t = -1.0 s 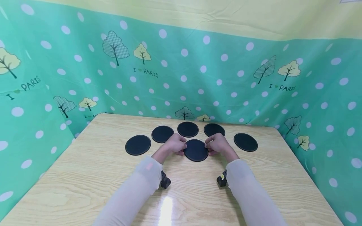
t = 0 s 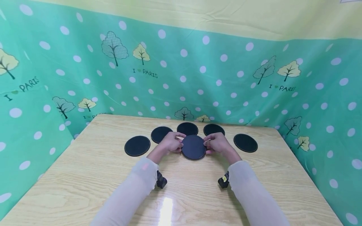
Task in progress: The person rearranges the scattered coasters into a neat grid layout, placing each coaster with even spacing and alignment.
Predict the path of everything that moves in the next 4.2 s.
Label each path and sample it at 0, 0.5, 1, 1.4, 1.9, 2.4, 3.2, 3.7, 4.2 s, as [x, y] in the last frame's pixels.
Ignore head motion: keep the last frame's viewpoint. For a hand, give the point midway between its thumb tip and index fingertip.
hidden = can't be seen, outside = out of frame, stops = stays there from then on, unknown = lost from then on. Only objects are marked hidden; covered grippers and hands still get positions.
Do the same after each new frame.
round black coaster: [193, 148] [190, 148] [186, 150] [182, 153] [177, 156] [174, 160] [173, 161] [173, 161] [170, 162]
left hand: [182, 142] [179, 143] [174, 146] [170, 147] [165, 151] [162, 155] [162, 156] [162, 157] [160, 154]
right hand: [203, 144] [199, 143] [194, 145] [190, 146] [186, 150] [183, 156] stops

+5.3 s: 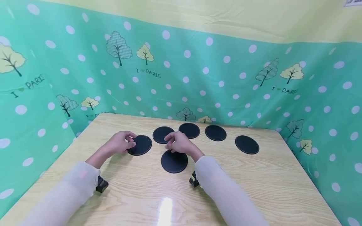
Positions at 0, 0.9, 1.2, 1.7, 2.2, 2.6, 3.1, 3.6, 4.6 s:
round black coaster: [139, 145] [139, 145] [139, 145] [138, 145] [138, 145] [138, 144] [142, 142] [150, 140] [167, 142]
left hand: [132, 142] [123, 142] [126, 142] [125, 141] [125, 141] [125, 140] [129, 138] [137, 136] [153, 138]
right hand: [162, 144] [152, 144] [148, 143] [148, 141] [146, 143] [146, 143] [151, 140] [159, 138] [177, 139]

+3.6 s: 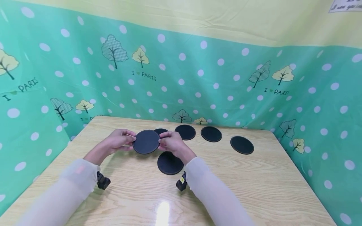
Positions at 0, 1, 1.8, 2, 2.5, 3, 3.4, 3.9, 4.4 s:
round black coaster: [146, 142] [163, 144] [176, 148] [178, 148] [185, 150] [191, 151] [195, 153] [198, 156] [198, 158]
left hand: [133, 138] [149, 140] [161, 144] [164, 145] [171, 146] [177, 147] [182, 149] [185, 153] [184, 157]
right hand: [156, 140] [173, 141] [186, 144] [189, 145] [196, 146] [200, 148] [205, 148] [208, 150] [208, 154]

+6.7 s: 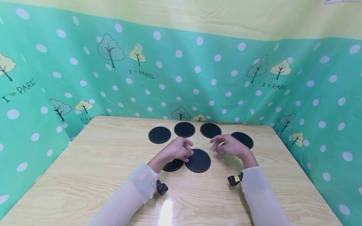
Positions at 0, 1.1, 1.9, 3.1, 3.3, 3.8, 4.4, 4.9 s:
round black coaster: [242, 140] [242, 140] [242, 140] [241, 142] [241, 141] [239, 142] [234, 144] [230, 148]
left hand: [190, 151] [222, 141] [228, 140] [230, 140] [230, 139] [228, 139] [222, 140] [217, 145]
right hand: [212, 147] [240, 134] [250, 140] [249, 141] [249, 140] [249, 140] [243, 143] [239, 145]

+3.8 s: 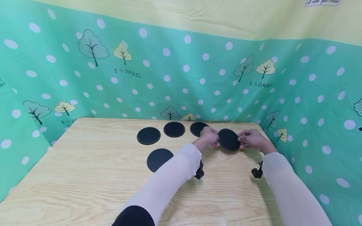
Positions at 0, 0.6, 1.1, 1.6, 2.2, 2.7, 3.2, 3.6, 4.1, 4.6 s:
round black coaster: [228, 140] [223, 143] [219, 147] [215, 153] [214, 156] stops
left hand: [217, 137] [212, 139] [207, 144] [202, 150] [201, 154] [201, 156] [202, 156] [202, 155] [198, 144] [191, 136]
right hand: [237, 138] [232, 141] [228, 143] [224, 149] [223, 153] [222, 156] [222, 157] [223, 156] [220, 145] [215, 136]

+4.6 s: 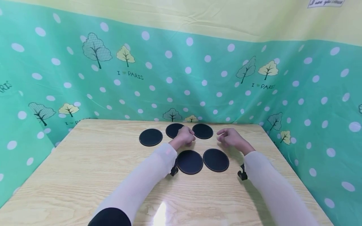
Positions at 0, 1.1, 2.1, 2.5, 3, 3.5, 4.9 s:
round black coaster: [203, 131] [202, 131] [201, 131] [199, 130] [194, 130] [189, 131] [174, 155]
left hand: [193, 138] [191, 130] [190, 129] [187, 128] [183, 127] [177, 128] [159, 151]
right hand: [217, 137] [210, 128] [209, 127] [206, 126] [202, 126] [197, 127] [183, 151]

